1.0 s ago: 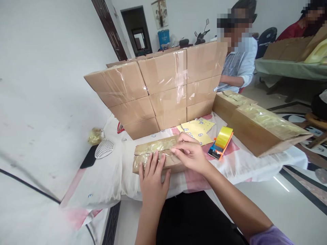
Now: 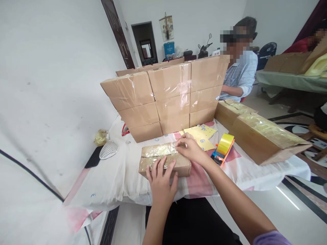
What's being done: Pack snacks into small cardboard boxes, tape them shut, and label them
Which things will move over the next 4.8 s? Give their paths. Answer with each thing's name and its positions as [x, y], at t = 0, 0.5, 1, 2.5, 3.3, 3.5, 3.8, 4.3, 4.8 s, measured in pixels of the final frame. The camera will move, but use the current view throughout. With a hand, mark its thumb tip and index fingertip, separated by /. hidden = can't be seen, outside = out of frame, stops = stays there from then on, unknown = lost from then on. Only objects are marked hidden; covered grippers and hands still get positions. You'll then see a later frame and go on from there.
left hand: [174, 172]/[175, 162] [173, 170]/[169, 157] [174, 169]/[175, 160] [174, 170]/[174, 162] [175, 175]/[174, 166] [174, 175]/[174, 166] [174, 178]/[174, 169] [174, 173]/[173, 164] [174, 173]/[173, 164]
right hand: [177, 147]/[176, 149] [176, 151]/[177, 154] [175, 150]/[180, 144] [197, 147]/[193, 147] [200, 152]/[196, 152] [201, 151]/[198, 152] [203, 153]/[200, 153] [198, 147]/[195, 148] [199, 152]/[194, 150]

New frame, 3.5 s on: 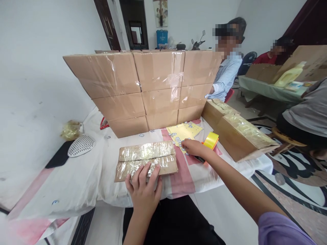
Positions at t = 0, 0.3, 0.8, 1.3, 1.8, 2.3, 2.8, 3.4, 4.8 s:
small taped cardboard box: [146, 161] [146, 163] [146, 158] [146, 159] [146, 162] [146, 161] [146, 159] [145, 155] [149, 153]
small white and blue label sticker: hidden hidden hidden hidden hidden hidden [182, 141] [180, 153] [173, 155]
left hand: [158, 175]/[158, 166] [157, 177]/[158, 168] [158, 172]/[157, 163] [158, 172]/[158, 163] [158, 175]/[158, 165] [158, 175]/[158, 166] [158, 173]/[158, 165] [155, 168]/[154, 159] [156, 169]/[154, 157]
right hand: [187, 148]/[184, 149] [189, 150]/[186, 150] [184, 144]/[181, 145] [185, 149]/[180, 147] [187, 147]/[182, 146] [188, 147]/[184, 147] [184, 142]/[181, 141] [181, 156]/[184, 149] [175, 157]/[174, 155]

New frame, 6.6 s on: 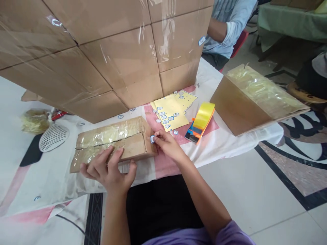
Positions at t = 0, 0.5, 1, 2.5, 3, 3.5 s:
small taped cardboard box: [113, 143] [112, 143] [113, 143] [106, 149] [237, 168] outside
left hand: [133, 159]/[123, 150] [132, 158]/[122, 148] [130, 158]/[124, 148] [124, 163]/[120, 156] [124, 164]/[110, 153] [137, 161]/[132, 152]
right hand: [152, 137]/[155, 139] [153, 139]/[154, 137] [153, 145]/[148, 136] [140, 172]/[148, 122] [267, 218]/[315, 176] outside

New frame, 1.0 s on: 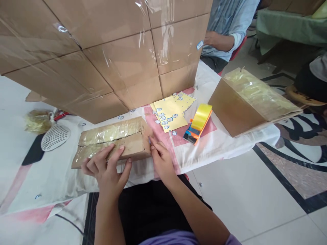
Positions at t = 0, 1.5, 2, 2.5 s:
small taped cardboard box: [112, 142] [106, 148] [232, 167] outside
left hand: [129, 158]/[124, 148] [123, 163]/[120, 155] [123, 163]/[110, 153] [136, 161]/[131, 152]
right hand: [152, 145]/[147, 136] [139, 171]/[146, 123] [259, 216]/[306, 175] [322, 202]/outside

